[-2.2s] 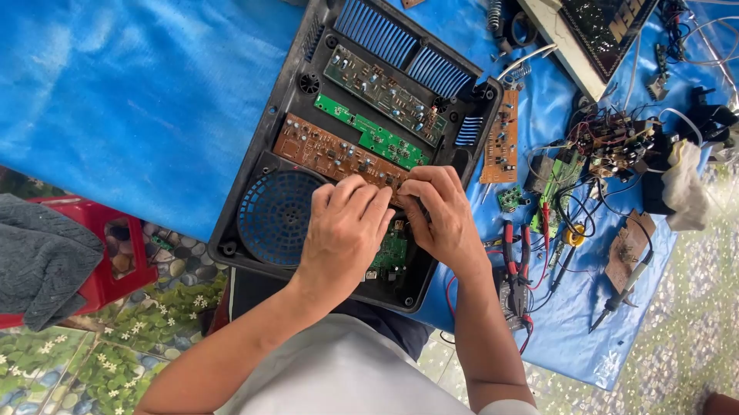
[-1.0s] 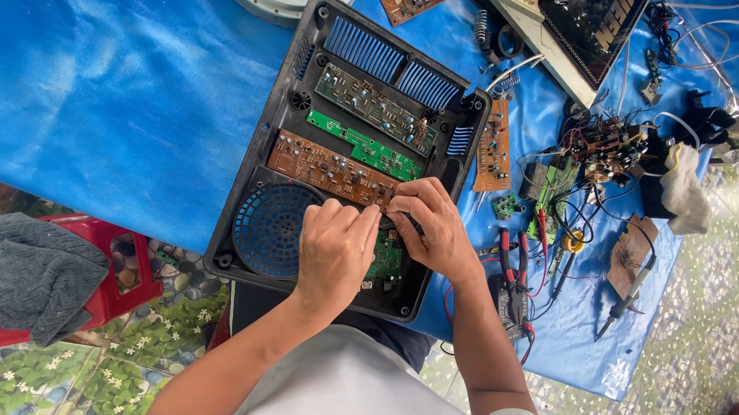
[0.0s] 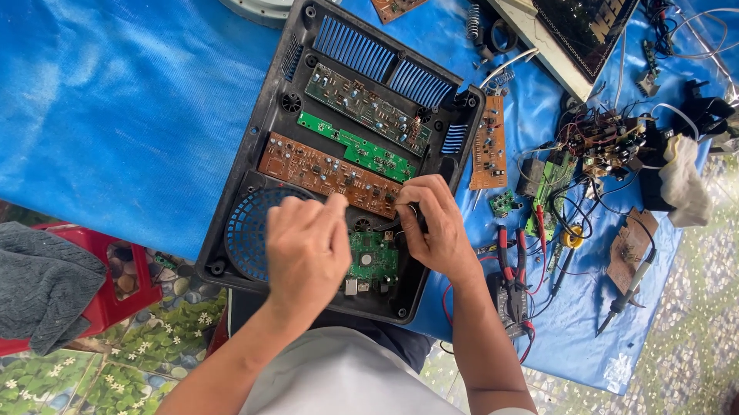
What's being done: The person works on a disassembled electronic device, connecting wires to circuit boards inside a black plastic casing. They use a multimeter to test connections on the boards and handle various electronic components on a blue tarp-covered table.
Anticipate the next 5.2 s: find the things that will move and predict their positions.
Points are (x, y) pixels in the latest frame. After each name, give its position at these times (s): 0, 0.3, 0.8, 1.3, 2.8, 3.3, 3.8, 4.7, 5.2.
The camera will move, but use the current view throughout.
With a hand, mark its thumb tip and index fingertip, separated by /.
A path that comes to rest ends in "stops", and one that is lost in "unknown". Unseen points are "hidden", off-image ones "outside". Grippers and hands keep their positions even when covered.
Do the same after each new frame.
left hand: (336, 212)/(349, 204) (282, 208)/(292, 192) (281, 197)/(277, 178) (279, 197)/(270, 174) (275, 193)/(267, 175) (273, 194)/(267, 177) (274, 192)/(267, 176) (273, 194)/(267, 178) (309, 197)/(301, 165)
right hand: (399, 204)/(398, 207) (422, 188)/(423, 190) (413, 194)/(419, 194) (415, 195)/(420, 194) (405, 193)/(411, 169) (417, 177)/(420, 175) (421, 173)/(417, 166) (423, 167)/(422, 159) (420, 166)/(417, 158)

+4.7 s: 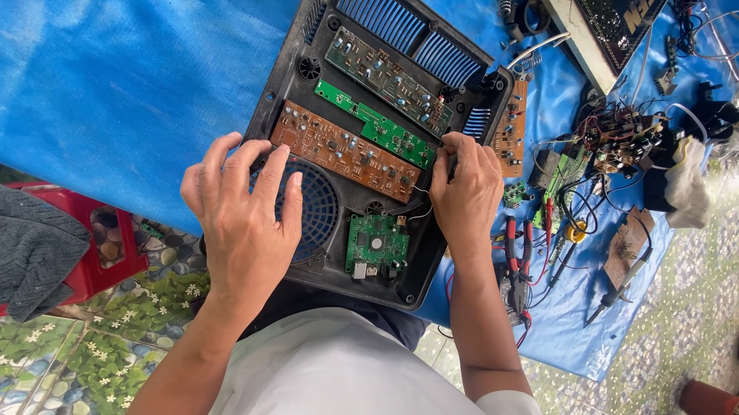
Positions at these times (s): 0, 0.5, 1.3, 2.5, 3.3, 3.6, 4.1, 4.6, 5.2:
left hand: (292, 172)/(286, 152) (327, 176)/(325, 141) (402, 196)/(378, 152) (408, 193)/(379, 153) (408, 196)/(381, 142) stops
right hand: (444, 152)/(446, 143) (443, 150)/(441, 141) (445, 152)/(440, 149) (440, 159)/(436, 157) stops

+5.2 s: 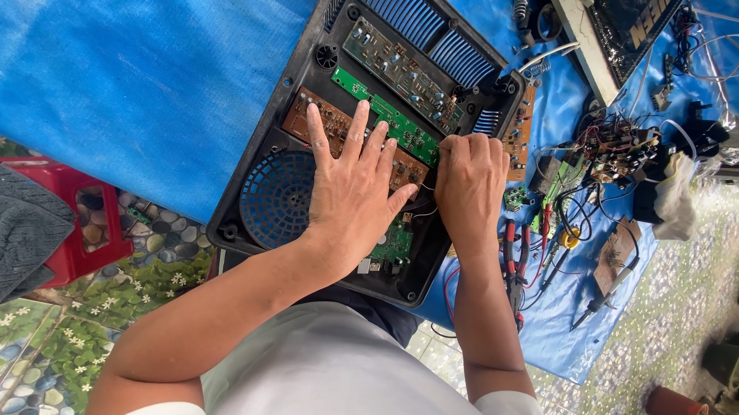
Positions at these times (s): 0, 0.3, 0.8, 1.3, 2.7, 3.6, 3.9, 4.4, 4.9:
right hand: (448, 147)/(447, 150) (448, 147)/(448, 150) (447, 148)/(448, 150) (446, 149)/(447, 150) (452, 151)/(451, 152) (451, 152)/(444, 134) (449, 150)/(446, 136) (446, 147)/(445, 135) (444, 145)/(438, 133)

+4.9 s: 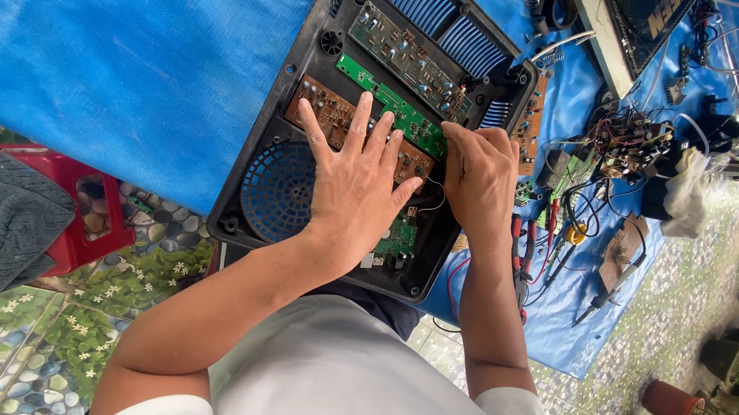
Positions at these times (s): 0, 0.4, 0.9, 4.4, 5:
short thin red wire: hidden hidden hidden (605, 182) (640, 204)
right hand: (450, 137)/(444, 125) (457, 152)/(436, 134) (453, 149)/(437, 134) (598, 191)/(598, 183) (643, 211)/(645, 202)

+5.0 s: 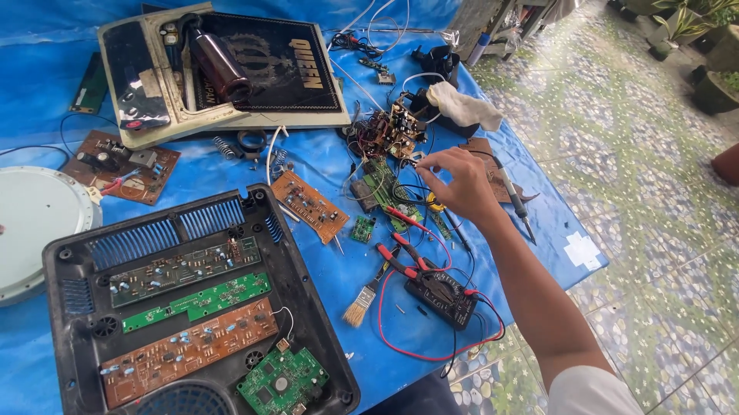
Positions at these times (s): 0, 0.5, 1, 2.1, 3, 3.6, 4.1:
short thin red wire: (416, 171) (391, 397) outside outside outside outside outside
right hand: (423, 171)/(416, 167) (362, 335)/(355, 329) outside/(333, 412) (335, 368)/(328, 359) outside outside outside

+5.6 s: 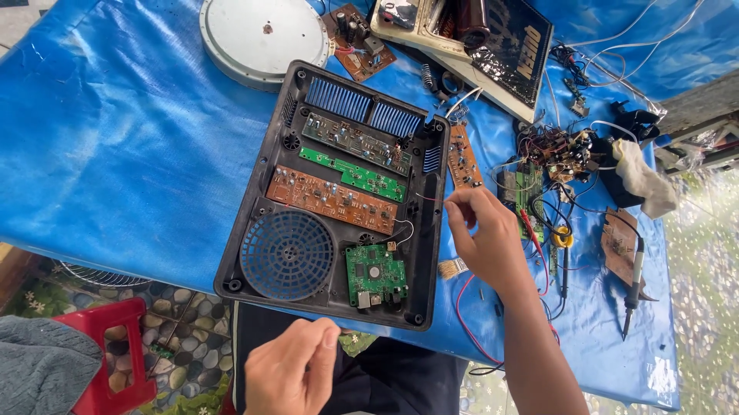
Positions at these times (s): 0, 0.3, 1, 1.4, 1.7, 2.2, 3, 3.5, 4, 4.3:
short thin red wire: (443, 201) (425, 199) (404, 191) (391, 176) (374, 178) (374, 183) (423, 137) (327, 151) (304, 149) (303, 129)
left hand: (327, 336)/(337, 333) (283, 328)/(294, 329) (254, 317)/(262, 319) (188, 302)/(204, 303) (147, 275)/(165, 261) (211, 266)/(221, 253) (214, 265)/(220, 249) (225, 272)/(226, 261) (252, 222)/(261, 217) (315, 158)/(318, 149)
right hand: (449, 208)/(448, 209) (432, 202)/(433, 199) (409, 190)/(411, 191) (395, 175)/(397, 175) (378, 179)/(380, 179) (376, 181)/(380, 179) (435, 140)/(437, 139) (331, 148)/(335, 144) (314, 147)/(313, 151) (318, 130)/(314, 146)

